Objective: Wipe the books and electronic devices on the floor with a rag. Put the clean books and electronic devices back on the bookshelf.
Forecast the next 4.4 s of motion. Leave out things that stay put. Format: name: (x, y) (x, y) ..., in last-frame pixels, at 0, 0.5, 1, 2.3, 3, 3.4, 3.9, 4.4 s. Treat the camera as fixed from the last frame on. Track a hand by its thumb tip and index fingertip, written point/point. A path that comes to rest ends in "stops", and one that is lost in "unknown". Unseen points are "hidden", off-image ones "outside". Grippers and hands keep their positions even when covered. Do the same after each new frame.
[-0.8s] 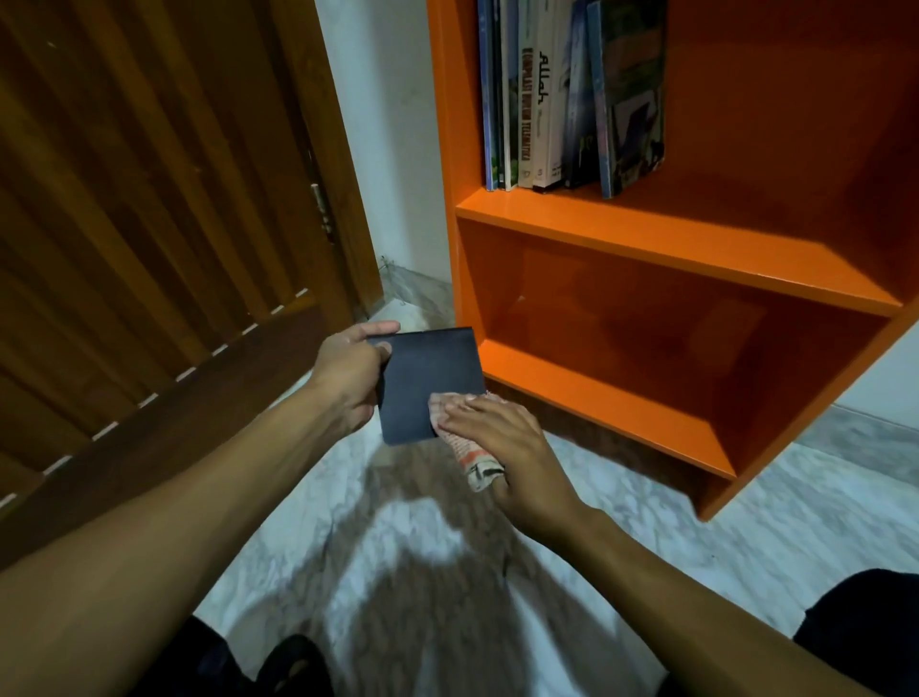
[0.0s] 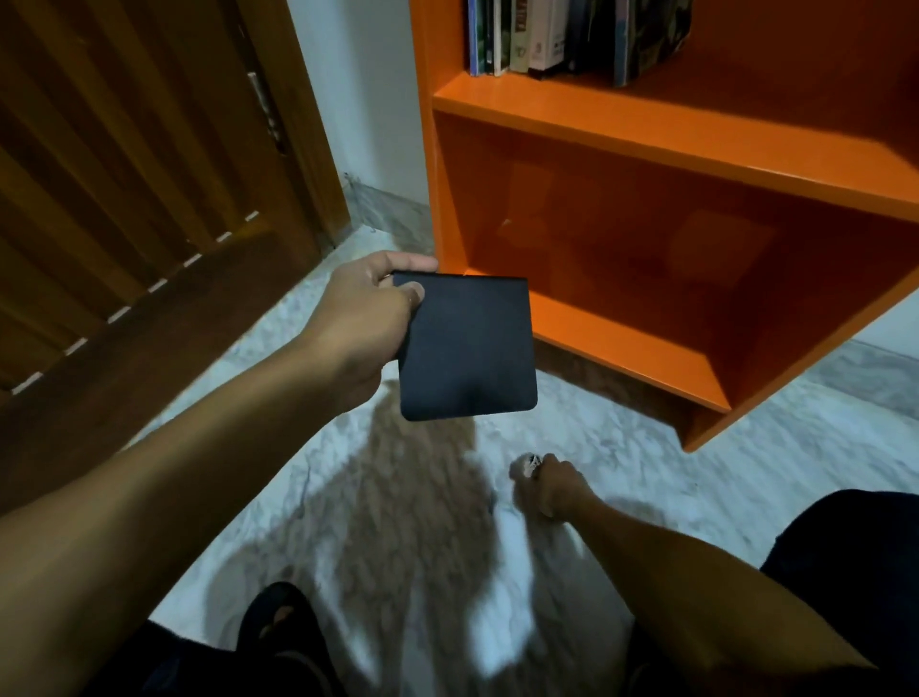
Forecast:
black metal bookend: (467, 346) (462, 341) (458, 199) (720, 113) (684, 108) (642, 31) (622, 2) outside
white and red striped rag: (533, 469) (513, 492) (534, 498) stops
row of books: (572, 36) (572, 36) (572, 36) outside outside outside outside outside
left hand: (409, 283)/(433, 263) (420, 276)/(444, 261) (458, 240)/(493, 217) outside outside outside outside outside
right hand: (524, 482)/(538, 475) (521, 498)/(532, 510) (605, 260)/(614, 284) (806, 12)/outside (738, 9)/outside (614, 31)/outside (602, 35)/outside (593, 8)/outside

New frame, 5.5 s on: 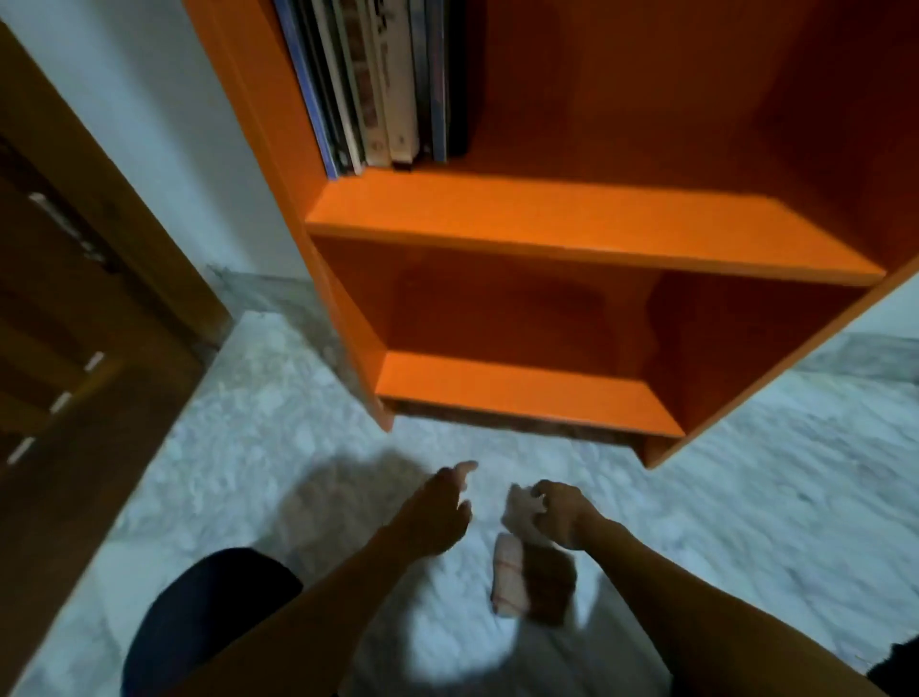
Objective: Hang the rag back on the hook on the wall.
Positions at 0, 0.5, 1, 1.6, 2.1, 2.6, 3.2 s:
white and red striped rag: (531, 579) (523, 586) (587, 492) hidden hidden hidden hidden
left hand: (465, 497)/(472, 458) (507, 589)/(501, 556) (554, 475)/(561, 468) unknown
right hand: (530, 511)/(535, 490) (548, 589)/(542, 577) (596, 479)/(582, 475) unknown

